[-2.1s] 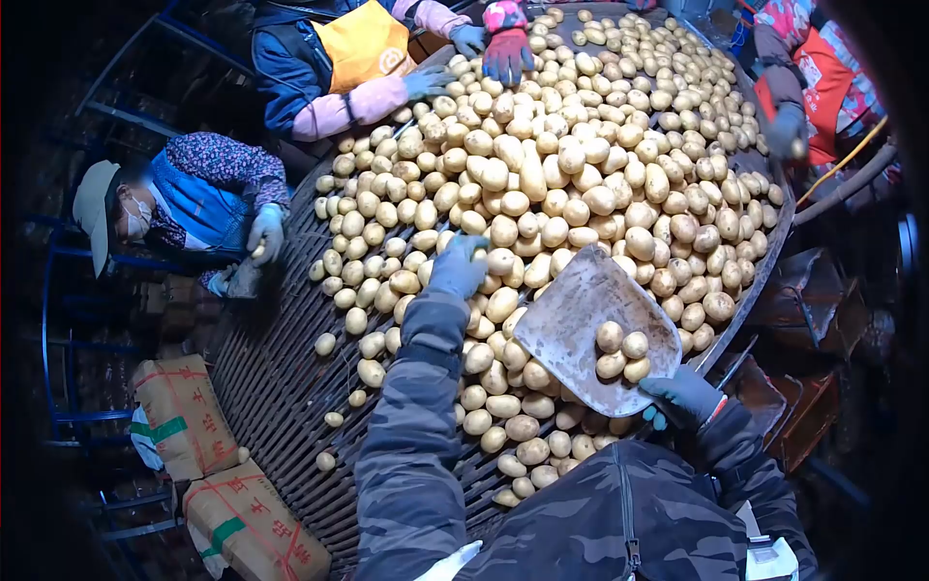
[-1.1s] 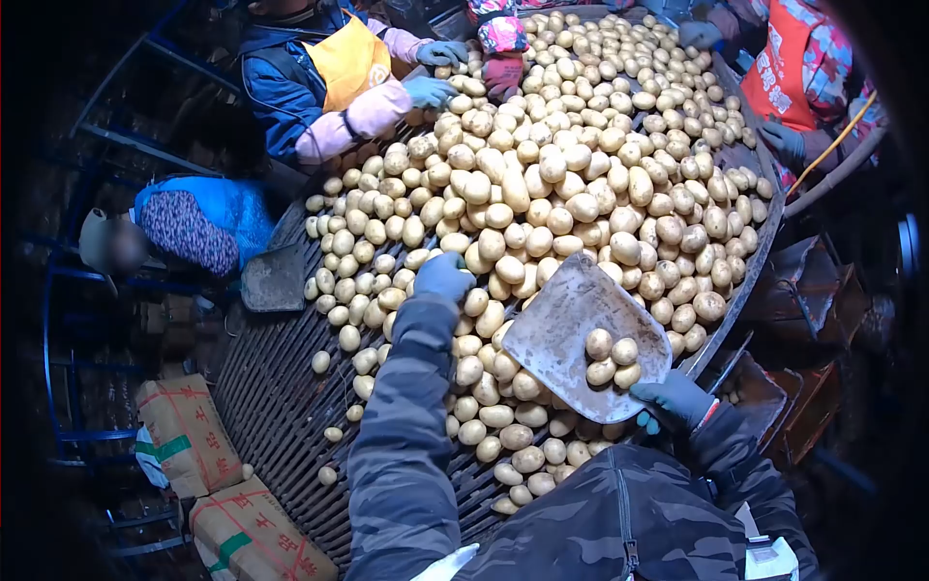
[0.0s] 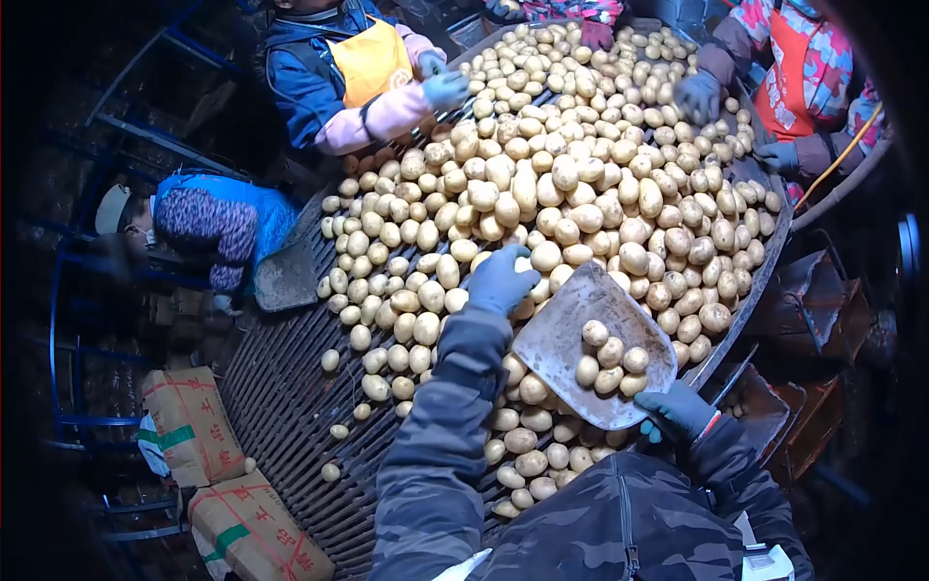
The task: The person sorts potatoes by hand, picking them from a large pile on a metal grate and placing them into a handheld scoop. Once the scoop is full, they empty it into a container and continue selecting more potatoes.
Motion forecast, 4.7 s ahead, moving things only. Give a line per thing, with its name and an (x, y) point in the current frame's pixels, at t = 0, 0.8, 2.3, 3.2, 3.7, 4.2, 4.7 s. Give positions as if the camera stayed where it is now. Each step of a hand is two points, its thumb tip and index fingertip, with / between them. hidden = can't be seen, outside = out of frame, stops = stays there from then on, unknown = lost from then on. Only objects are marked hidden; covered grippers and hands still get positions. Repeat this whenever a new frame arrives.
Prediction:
metal scoop: (595, 346) (594, 345) (591, 350) (632, 397) (630, 415) (635, 421) (676, 380)
yellow potato: hidden hidden hidden (475, 413) (466, 418) (616, 392) (665, 349)
left hand: (533, 279)/(523, 252) (471, 239)/(462, 220) (407, 392)/(393, 370) (486, 421)/(465, 393) (481, 426)/(475, 407) (585, 439)/(581, 406) (575, 483)/(567, 460)
right hand: (641, 398)/(637, 404) (640, 392)/(636, 395) (635, 399)/(634, 407) (662, 450)/(659, 456) (663, 462)/(660, 466) (670, 464)/(669, 471) (707, 421)/(704, 435)

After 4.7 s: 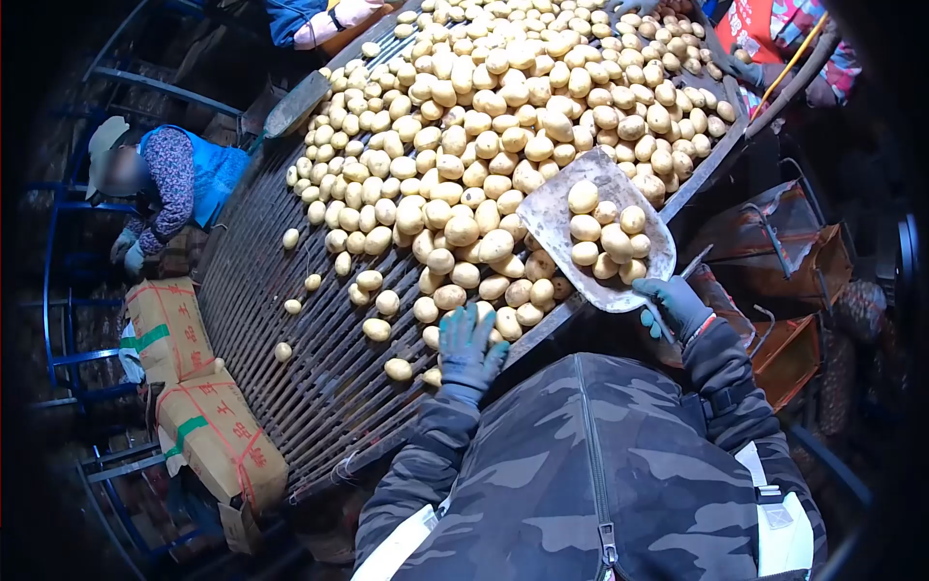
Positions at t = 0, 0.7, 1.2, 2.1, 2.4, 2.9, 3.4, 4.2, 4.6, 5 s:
metal scoop: (598, 231) (603, 235) (596, 256) (626, 235) stops
yellow potato: hidden hidden hidden hidden hidden hidden hidden (559, 287) (557, 291) (545, 300)
left hand: (500, 344)/(489, 314) (486, 321)/(472, 286) (550, 244)/(533, 209) (505, 308)/(507, 296) (537, 327)/(544, 309) (521, 335)/(532, 322) (539, 251)/(536, 223) (557, 298)/(550, 267) (554, 304)/(552, 278) (541, 315)/(550, 288)
right hand: (638, 281)/(638, 299) (644, 287)/(642, 303) (638, 305)/(640, 316) (661, 288)/(659, 303) stops

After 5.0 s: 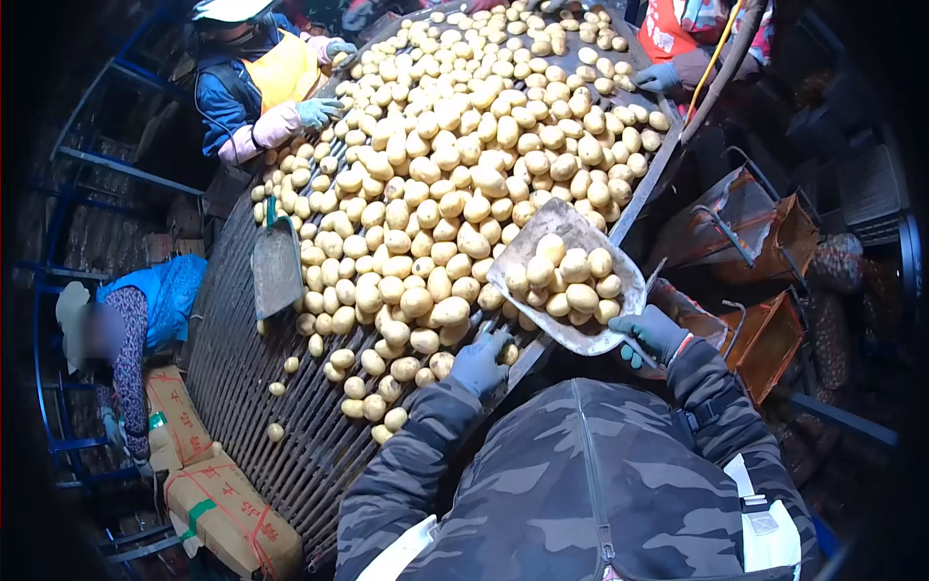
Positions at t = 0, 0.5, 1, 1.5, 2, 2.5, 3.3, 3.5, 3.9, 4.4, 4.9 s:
metal scoop: (568, 277) (571, 276) (613, 276) (688, 260) (765, 222) (770, 250) (649, 191) (637, 173) stops
yellow potato: (507, 353) (494, 294) (567, 261) hidden hidden hidden hidden hidden hidden hidden hidden
left hand: (505, 368)/(509, 341) (493, 313)/(487, 286) (567, 289)/(566, 258) (558, 285)/(555, 251) (533, 307)/(518, 269) (534, 306)/(519, 269) (524, 226)/(522, 179) (523, 176)/(522, 140) (497, 140)/(505, 117) (574, 139)/(578, 111) (508, 78)/(502, 67)
right hand: (613, 320)/(616, 334) (613, 322)/(614, 337) (642, 331)/(638, 348) (700, 316)/(687, 329) (765, 247)/(758, 259) (759, 290)/(751, 298) (668, 259)/(661, 271) (660, 234)/(656, 249) (655, 219)/(650, 238) (653, 224)/(648, 232) (659, 223)/(655, 226)

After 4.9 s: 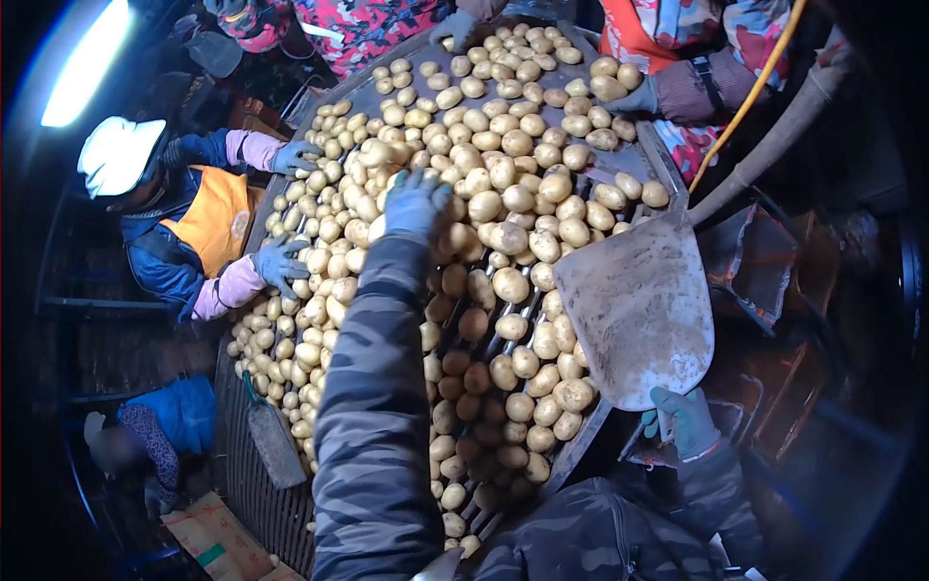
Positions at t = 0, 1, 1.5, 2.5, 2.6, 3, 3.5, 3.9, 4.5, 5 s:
metal scoop: (636, 311) (621, 371) (588, 381) (580, 376) (581, 377) (579, 378) (574, 375) (571, 375) stops
oval potato: hidden (426, 318) (626, 415) (596, 399) (594, 405) (592, 403) (586, 401) (582, 400) (600, 419) (596, 423)
small potato: hidden (446, 341) (654, 414) (626, 395) (625, 391) (620, 392) (615, 391) (610, 389) (617, 387) (612, 395)
round potato: hidden hidden hidden hidden hidden hidden (419, 299) (428, 336) (586, 386) (583, 390)
left hand: (445, 192)/(436, 174) (441, 313)/(435, 297) (387, 304)/(373, 271) (400, 290)/(378, 265) (401, 288)/(383, 267) (401, 297)/(396, 287) (415, 275)/(404, 260) (415, 324)/(426, 300) (443, 464)/(421, 428) (444, 378)/(429, 361)
right hand: (657, 394)/(653, 385) (672, 434)/(667, 439) (643, 441)/(642, 449) (636, 435)/(636, 441) (636, 436)/(637, 442) (636, 436)/(639, 443) (631, 433)/(632, 438) (627, 433)/(631, 441) (625, 433)/(628, 444) (622, 438)/(625, 449)

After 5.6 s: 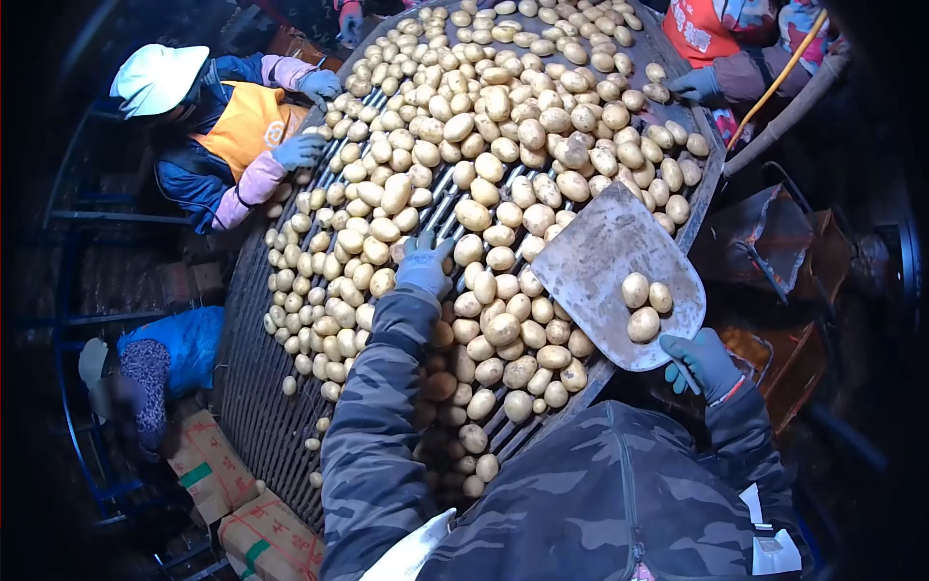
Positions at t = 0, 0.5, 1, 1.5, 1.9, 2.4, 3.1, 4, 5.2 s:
metal scoop: (621, 277) (618, 290) (611, 297) (595, 293) (612, 280) (626, 256) (602, 259) (578, 281) (641, 306)
oval potato: (643, 324) (643, 337) (638, 344) (622, 339) (634, 326) (646, 308) (626, 310) (605, 330) (651, 356)
small potato: (660, 298) (658, 309) (653, 316) (637, 313) (650, 302) (665, 283) (643, 284) (622, 303) (672, 333)
round potato: (634, 290) (632, 302) (625, 312) (606, 310) (623, 294) (640, 274) (617, 274) (595, 298) (650, 322)
left hand: (443, 269)/(447, 242) (450, 263)/(443, 237) (474, 247)/(454, 226) (403, 322)/(373, 310) (494, 237)/(472, 219) (460, 356)/(418, 333) (450, 330)/(437, 313) (405, 303)/(391, 292) (432, 236)/(432, 222)
right hand: (666, 339)/(666, 352) (668, 352)/(666, 366) (659, 359)/(663, 379) (646, 351)/(649, 370) (657, 341)/(656, 359) (671, 319)/(669, 342) (652, 321)/(651, 341) (630, 343)/(633, 356) (672, 373)/(667, 390)

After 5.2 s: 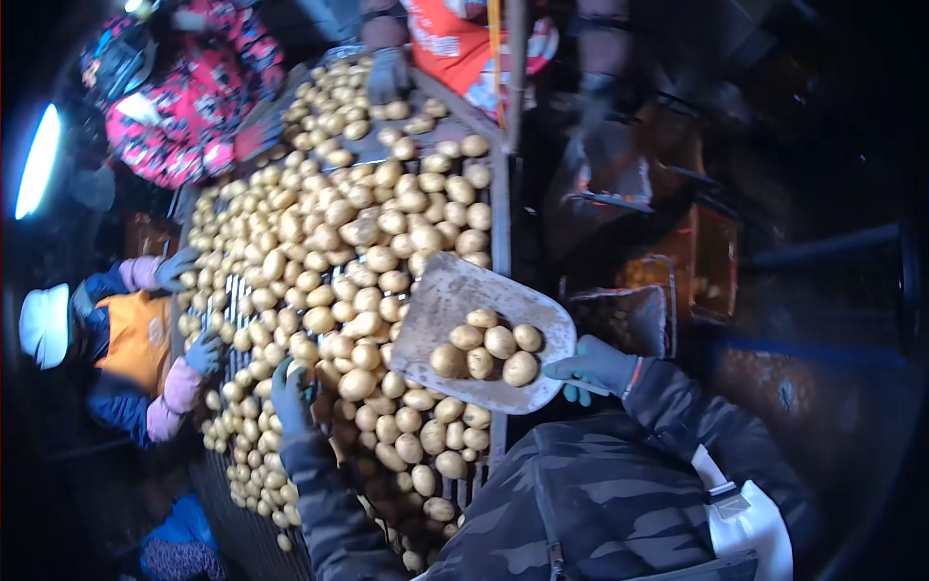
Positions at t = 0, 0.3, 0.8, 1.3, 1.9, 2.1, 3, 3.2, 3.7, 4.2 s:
metal scoop: (482, 334) (558, 267) (687, 236) (643, 161) (636, 248) (520, 400) outside outside (300, 518) (272, 404)
oval potato: (520, 369) (585, 320) (682, 273) hidden hidden hidden hidden hidden hidden hidden
small potato: (527, 337) (604, 289) (704, 265) hidden hidden hidden hidden hidden hidden hidden
round potato: (499, 341) (577, 282) (689, 249) hidden hidden hidden hidden hidden hidden hidden
left hand: (296, 372)/(291, 359) (462, 365)/(461, 337) (540, 387)/(529, 346) (524, 421)/(510, 377) (531, 434)/(500, 410) (487, 517)/(460, 492) outside outside (273, 503)/(266, 494) (233, 390)/(220, 383)
right hand: (548, 371)/(559, 385) (616, 327)/(611, 342) (697, 286)/(689, 300) (657, 202)/(659, 208) (647, 297)/(647, 313) (578, 444)/(576, 433) outside outside/(437, 577) (361, 530)/(370, 524) (336, 412)/(342, 404)

